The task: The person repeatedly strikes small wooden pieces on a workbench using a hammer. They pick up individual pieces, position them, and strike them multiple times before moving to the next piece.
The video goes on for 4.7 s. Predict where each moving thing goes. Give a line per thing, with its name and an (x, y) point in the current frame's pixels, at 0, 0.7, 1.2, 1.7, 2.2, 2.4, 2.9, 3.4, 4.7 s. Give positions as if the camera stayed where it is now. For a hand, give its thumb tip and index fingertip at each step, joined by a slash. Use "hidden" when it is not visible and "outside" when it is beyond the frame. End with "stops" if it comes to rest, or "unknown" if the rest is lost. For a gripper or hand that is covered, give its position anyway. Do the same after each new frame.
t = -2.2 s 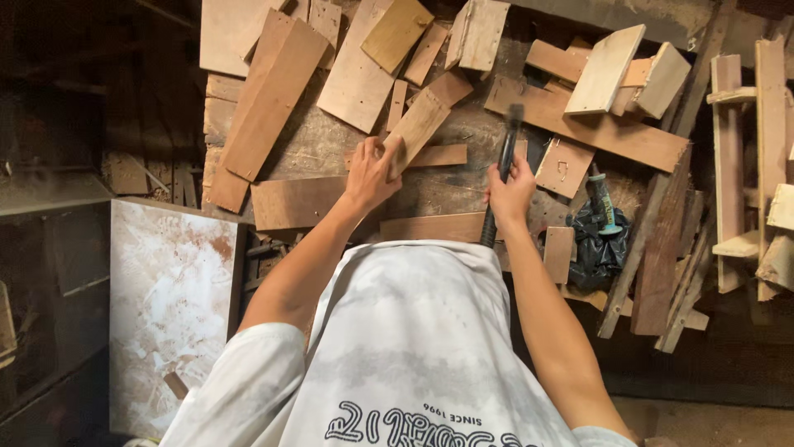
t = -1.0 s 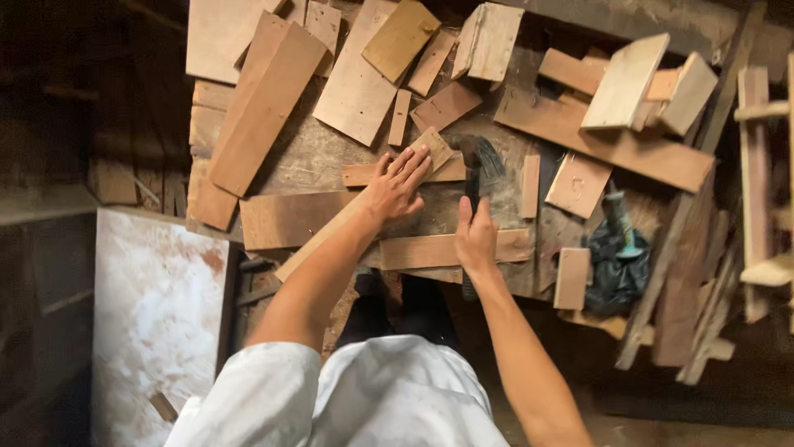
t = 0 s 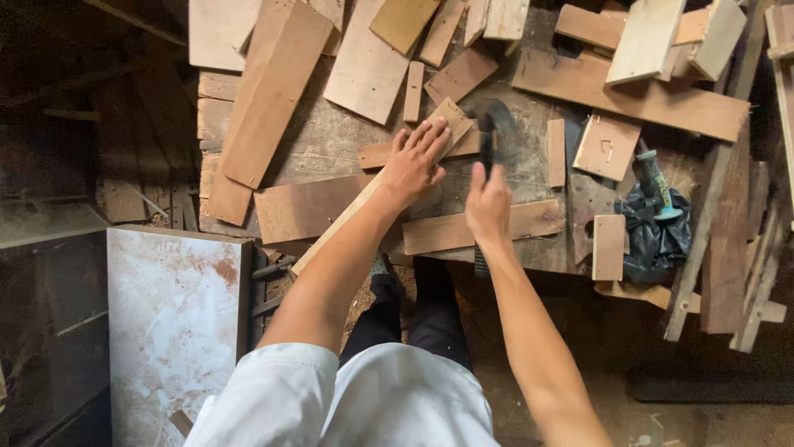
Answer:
black claw hammer: (485, 180) (487, 181) (497, 177) (490, 179) (481, 183) (490, 180) (485, 180) (495, 163) (490, 167)

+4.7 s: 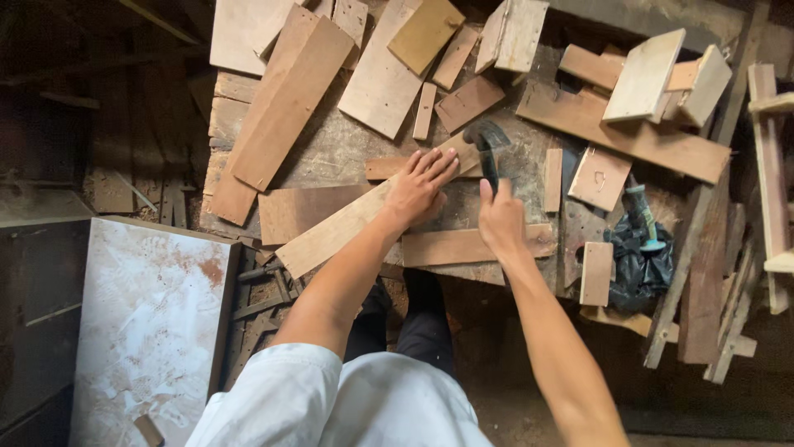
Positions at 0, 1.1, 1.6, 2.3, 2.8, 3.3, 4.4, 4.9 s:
black claw hammer: (494, 194) (529, 211) (518, 194) (492, 200) (477, 209) (477, 214) (497, 193) (505, 209)
long narrow pale wooden plank: (377, 206) (378, 206) (366, 188) (351, 172) (342, 172) (340, 183) (372, 175) (359, 199)
left hand: (442, 195)/(455, 159) (420, 150)/(425, 137) (444, 141)/(441, 133) (454, 138)/(423, 154) (457, 137)/(435, 147) (455, 139)/(439, 163) (462, 108)/(444, 129) (426, 103)/(419, 141)
right hand: (483, 183)/(489, 194) (514, 200)/(521, 200) (494, 176)/(508, 177) (474, 195)/(488, 204) (466, 202)/(478, 211) (467, 208)/(478, 212) (481, 184)/(490, 201) (485, 199)/(496, 205)

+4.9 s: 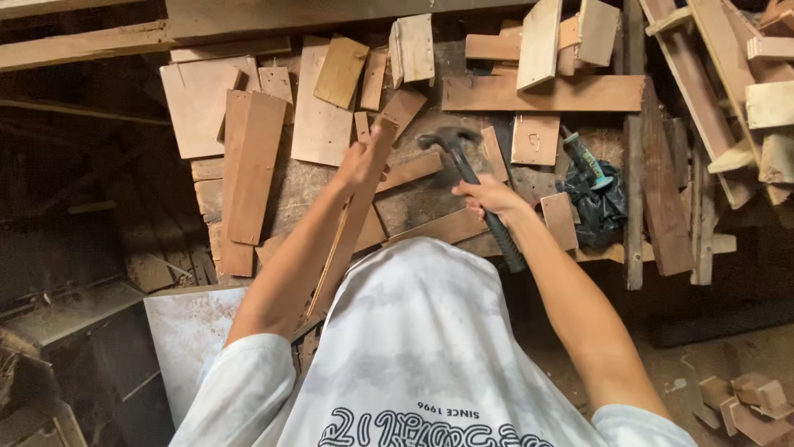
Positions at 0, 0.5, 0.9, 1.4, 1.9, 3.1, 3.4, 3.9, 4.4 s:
black claw hammer: (478, 192) (479, 192) (486, 198) (468, 206) (459, 218) (469, 195) (476, 203) (469, 209) (478, 198)
long narrow pale wooden plank: (350, 220) (360, 209) (343, 207) (343, 207) (338, 208) (356, 210) (358, 209) (348, 214) (351, 210)
left hand: (378, 125)/(389, 155) (398, 127)/(402, 165) (419, 154)/(403, 170) (415, 145)/(392, 171) (421, 152)/(394, 175) (393, 124)/(399, 154) (388, 122)/(399, 151) (390, 126)/(393, 154) (414, 143)/(403, 165)
right hand: (458, 189)/(469, 192) (463, 197)/(477, 200) (465, 201)/(473, 197) (449, 204)/(463, 210) (444, 211)/(454, 217) (459, 179)/(468, 189) (466, 186)/(476, 196) (455, 210)/(465, 214) (457, 198)/(468, 197)

